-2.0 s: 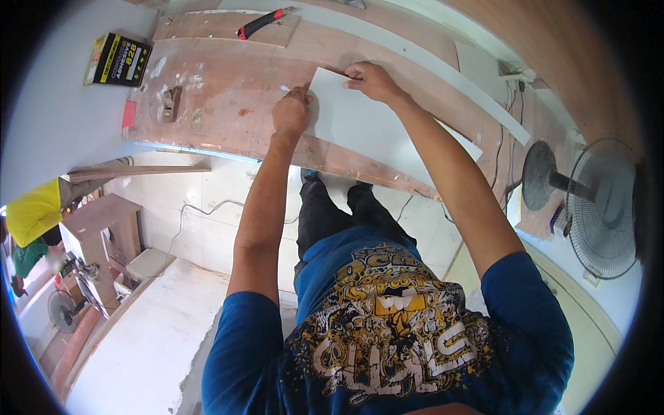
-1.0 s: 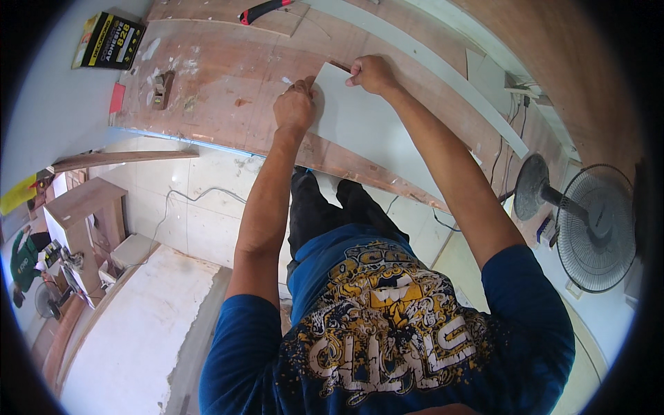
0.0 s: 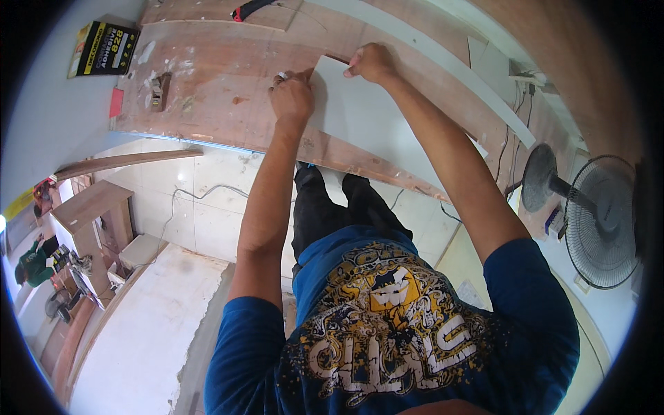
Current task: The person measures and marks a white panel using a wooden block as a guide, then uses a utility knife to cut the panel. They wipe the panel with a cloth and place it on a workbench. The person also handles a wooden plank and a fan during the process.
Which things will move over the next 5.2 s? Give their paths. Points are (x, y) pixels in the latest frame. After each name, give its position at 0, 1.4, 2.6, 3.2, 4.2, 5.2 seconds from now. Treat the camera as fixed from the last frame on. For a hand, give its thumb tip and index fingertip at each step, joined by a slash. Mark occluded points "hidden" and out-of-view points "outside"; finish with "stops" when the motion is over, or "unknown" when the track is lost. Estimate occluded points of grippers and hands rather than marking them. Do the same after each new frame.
white rectangular laminate panel: (386, 124) (386, 117) (381, 124) (380, 126) (372, 127) (394, 128)
left hand: (307, 83)/(308, 72) (317, 121)/(313, 127) (316, 127)/(314, 127) (325, 131)/(309, 121) (299, 115)/(294, 114) (288, 111)/(289, 96)
right hand: (348, 76)/(357, 68) (347, 69)/(354, 52) (330, 75)/(330, 63) (328, 74)/(325, 54) (311, 92)/(306, 68) (323, 104)/(322, 80)

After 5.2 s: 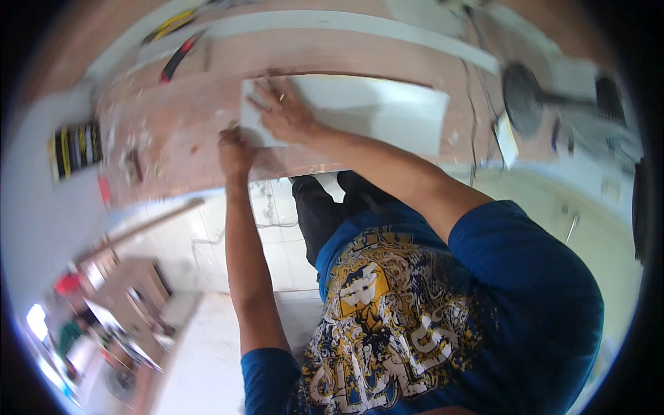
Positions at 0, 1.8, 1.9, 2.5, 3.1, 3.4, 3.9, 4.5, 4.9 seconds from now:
left hand: (244, 139)/(239, 125) (392, 147)/(404, 126) (396, 139)/(406, 117) (404, 121)/(415, 94) (338, 90)/(330, 64) (343, 105)/(343, 82) (351, 130)/(346, 98) (225, 132)/(196, 131) (265, 246)/(259, 240)
right hand: (267, 120)/(255, 100) (427, 149)/(430, 134) (421, 126)/(428, 109) (408, 115)/(423, 98) (337, 116)/(350, 93) (398, 121)/(413, 103) (407, 124)/(419, 104) (399, 122)/(413, 100) (324, 136)/(310, 114)

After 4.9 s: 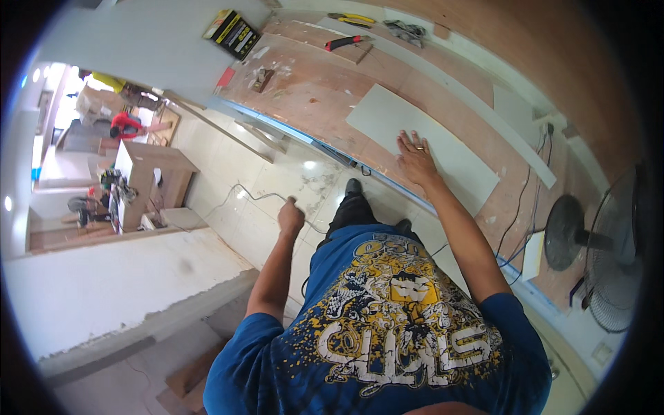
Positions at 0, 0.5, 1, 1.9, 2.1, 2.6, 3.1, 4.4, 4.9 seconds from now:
crumpled grey cloth: (406, 32) (406, 32) (406, 32) (409, 31) (415, 31) (387, 120) (449, 188) (442, 183) (436, 180)
left hand: (297, 208)/(296, 201) (291, 174)/(289, 170) (338, 115)/(342, 111) (401, 32)/(398, 22) (396, 21)/(395, 15) (368, 117)/(373, 110) (433, 187)/(439, 183) (431, 184)/(432, 176) (423, 184)/(425, 176)
right hand: (399, 158)/(399, 137) (361, 137)/(362, 115) (357, 137)/(371, 118) (426, 153)/(447, 156) (425, 154)/(446, 157) (421, 164)/(447, 160) (469, 205)/(474, 207) (482, 206)/(484, 205) (477, 204)/(482, 204)

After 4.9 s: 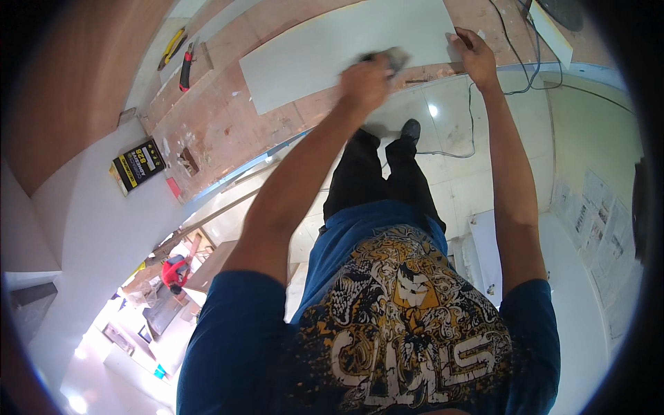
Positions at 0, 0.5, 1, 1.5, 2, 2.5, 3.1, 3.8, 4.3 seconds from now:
crumpled grey cloth: (387, 61) (286, 89) (374, 59) (210, 131) (265, 69) outside (370, 6) (361, 4) (339, 7)
left hand: (384, 77)/(377, 66) (294, 97)/(285, 92) (377, 74)/(370, 64) (215, 123)/(210, 125) (265, 75)/(255, 75) (359, 17)/(346, 16) (355, 24)/(349, 22) (340, 14)/(331, 8) (329, 22)/(318, 19)
right hand: (453, 36)/(456, 30) (446, 43)/(454, 33) (449, 47)/(457, 34) (448, 43)/(454, 32) (442, 19)/(456, 17) (436, 18)/(450, 17) (439, 21)/(447, 19) (442, 27)/(445, 17) (449, 26)/(452, 16)

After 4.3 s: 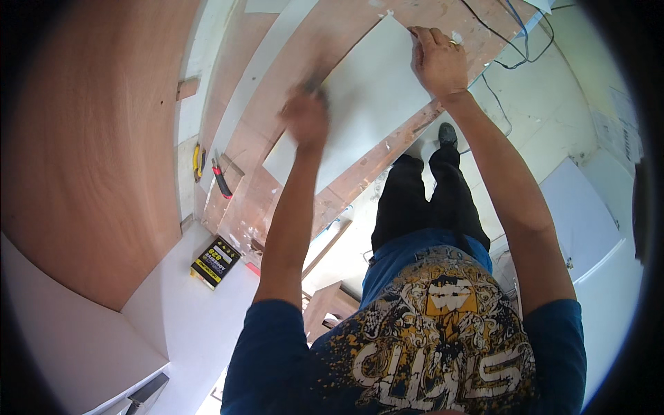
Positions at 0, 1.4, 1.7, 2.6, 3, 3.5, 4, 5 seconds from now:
crumpled grey cloth: (313, 91) (305, 74) (266, 129) (276, 169) (292, 144) (282, 153) (290, 128) hidden
left hand: (317, 95)/(306, 96) (315, 76)/(308, 80) (269, 136)/(264, 140) (282, 170)/(272, 161) (290, 139)/(289, 137) (285, 153)/(281, 149) (291, 131)/(289, 127) (316, 102)/(307, 100)
right hand: (419, 45)/(416, 31) (341, 58)/(342, 47) (348, 55)/(351, 46) (361, 53)/(365, 42) (363, 60)/(368, 52) (361, 60)/(366, 53) (364, 60)/(364, 49) (365, 63)/(362, 49)

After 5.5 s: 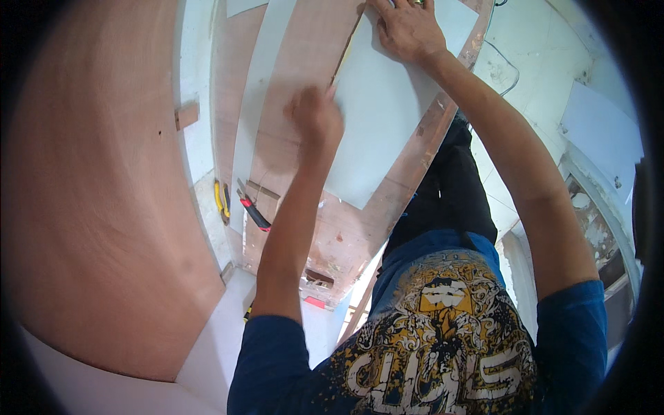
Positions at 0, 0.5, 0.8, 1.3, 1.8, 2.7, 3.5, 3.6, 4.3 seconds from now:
crumpled grey cloth: hidden hidden (324, 89) (361, 2) (355, 17) (345, 45) hidden hidden hidden
left hand: (330, 94)/(322, 95) (322, 109)/(315, 113) (327, 91)/(318, 95) (360, 0)/(351, 3) (334, 66)/(324, 63) (337, 39)/(328, 40) (319, 98)/(311, 95) (322, 91)/(314, 89) (339, 42)/(335, 42)
right hand: (380, 16)/(371, 5) (380, 17)/(372, 7) (388, 14)/(376, 2) (385, 21)/outside (386, 24)/outside (394, 19)/outside (387, 27)/outside stops

